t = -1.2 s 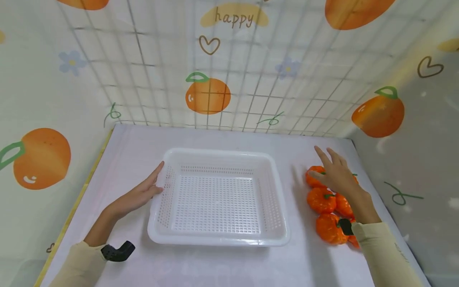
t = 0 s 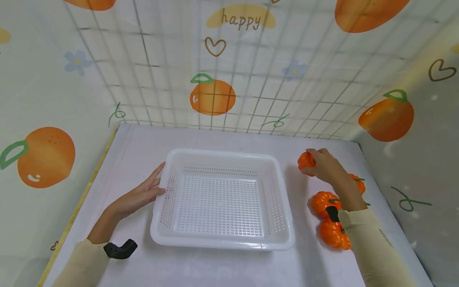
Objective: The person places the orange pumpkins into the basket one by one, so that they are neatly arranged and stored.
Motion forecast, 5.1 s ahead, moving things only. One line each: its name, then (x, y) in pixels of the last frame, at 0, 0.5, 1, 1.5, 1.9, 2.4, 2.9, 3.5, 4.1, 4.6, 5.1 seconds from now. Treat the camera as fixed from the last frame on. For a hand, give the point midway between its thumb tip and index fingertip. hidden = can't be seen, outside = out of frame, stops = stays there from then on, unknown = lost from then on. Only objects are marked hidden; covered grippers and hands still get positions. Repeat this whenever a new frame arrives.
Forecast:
small orange pumpkin: (308, 163) (277, 143) (236, 145) (200, 161) (189, 174) (189, 181) stops
right hand: (315, 160) (286, 142) (247, 145) (212, 163) (201, 176) (201, 181) (201, 181) (224, 164) (305, 159) (355, 166) (360, 179)

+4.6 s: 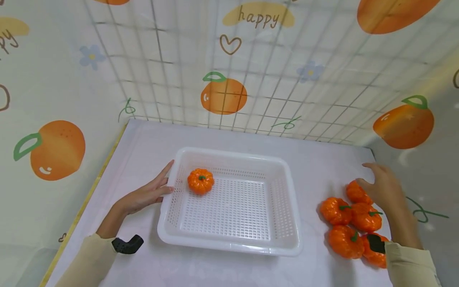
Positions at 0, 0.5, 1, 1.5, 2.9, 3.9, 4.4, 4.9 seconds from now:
small orange pumpkin: (360, 193) (360, 193) (360, 191) (352, 183) (277, 148) (235, 170) (230, 179) (225, 181)
right hand: (369, 172) (373, 186) (370, 187) (363, 178) (288, 147) (248, 171) (242, 181) (236, 183)

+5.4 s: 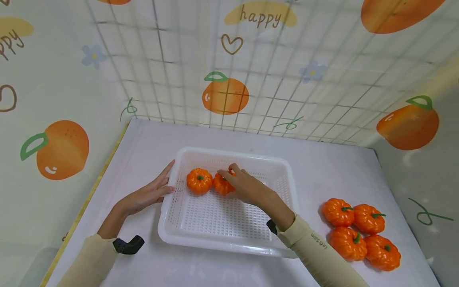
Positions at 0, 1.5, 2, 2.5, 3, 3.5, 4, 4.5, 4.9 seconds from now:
small orange pumpkin: (338, 213) (338, 213) (338, 213) (338, 213) (338, 213) (337, 211) (336, 208) (333, 196) (324, 188)
right hand: (237, 184) (257, 170) (292, 164) (326, 178) (339, 191) (338, 199) (337, 199) (333, 188) (326, 179)

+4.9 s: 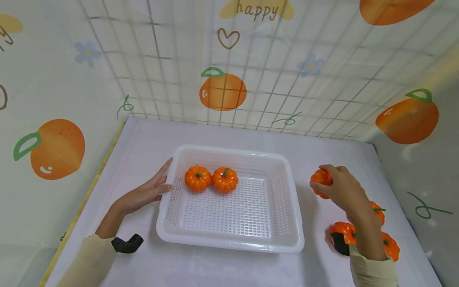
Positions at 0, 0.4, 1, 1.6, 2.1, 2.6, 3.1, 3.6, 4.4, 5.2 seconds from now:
small orange pumpkin: (323, 183) (315, 172) (294, 156) (264, 162) (253, 171) (251, 176) (252, 183) stops
right hand: (325, 175) (318, 166) (299, 153) (271, 161) (259, 172) (258, 177) (257, 181) (257, 184) (264, 173) (325, 176)

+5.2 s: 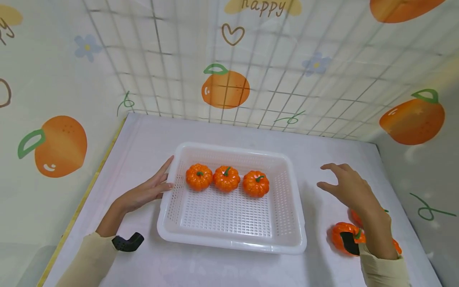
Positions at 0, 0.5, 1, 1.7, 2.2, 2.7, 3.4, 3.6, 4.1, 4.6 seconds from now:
small orange pumpkin: (364, 215) (364, 215) (364, 215) (367, 213) (356, 197) (340, 180) (310, 167) (301, 166) (285, 163) (261, 165)
right hand: (328, 176) (366, 189) (372, 196) (368, 202) (358, 187) (342, 172) (313, 163) (306, 161) (290, 160) (267, 164)

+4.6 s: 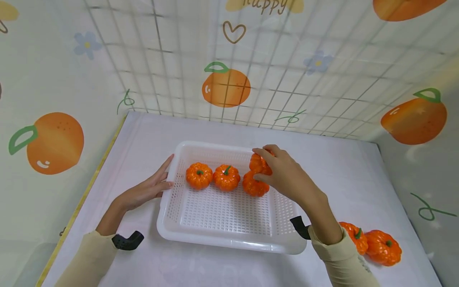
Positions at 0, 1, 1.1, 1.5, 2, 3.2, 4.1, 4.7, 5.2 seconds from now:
small orange pumpkin: (262, 164) (229, 180) (225, 182) (213, 189) (201, 199) (192, 204) stops
right hand: (268, 164) (236, 182) (233, 183) (221, 192) (210, 201) (201, 208) (215, 192) (262, 177) (313, 181)

